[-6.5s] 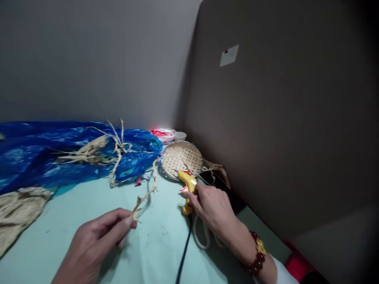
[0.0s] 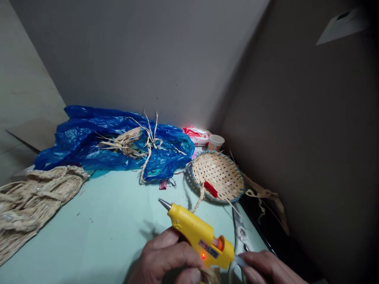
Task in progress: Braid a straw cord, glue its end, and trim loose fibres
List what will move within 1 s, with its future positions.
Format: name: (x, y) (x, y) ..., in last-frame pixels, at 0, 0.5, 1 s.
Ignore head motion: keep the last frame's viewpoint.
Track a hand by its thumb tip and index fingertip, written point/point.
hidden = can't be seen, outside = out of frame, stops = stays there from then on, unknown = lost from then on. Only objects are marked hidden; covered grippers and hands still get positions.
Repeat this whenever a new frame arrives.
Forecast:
braided straw cord: hidden (201, 203) (198, 251)
yellow hot glue gun: hidden (199, 232) (189, 227)

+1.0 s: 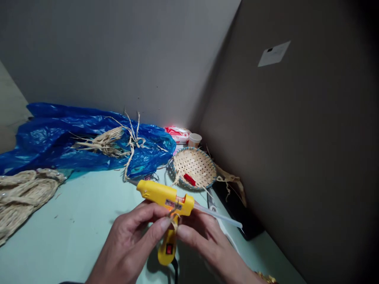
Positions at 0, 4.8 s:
yellow hot glue gun: (168, 202) (188, 192)
translucent glue stick: (217, 215) (219, 194)
right hand: (177, 229)/(167, 206) (183, 201)/(179, 204)

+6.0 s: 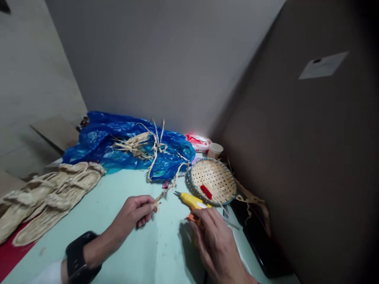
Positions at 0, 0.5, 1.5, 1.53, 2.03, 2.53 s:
braided straw cord: (168, 188) (167, 221) (179, 221) (179, 222) (184, 214) (180, 211)
left hand: (157, 203)/(156, 212) (165, 226)/(164, 237) (172, 224)/(170, 234) (172, 225)/(170, 235) (170, 222)/(169, 233) (173, 225)/(172, 236)
right hand: (197, 221)/(192, 215) (168, 223)/(167, 227) (178, 224)/(174, 223) (179, 225)/(174, 225) (180, 241)/(167, 233) (180, 225)/(175, 227)

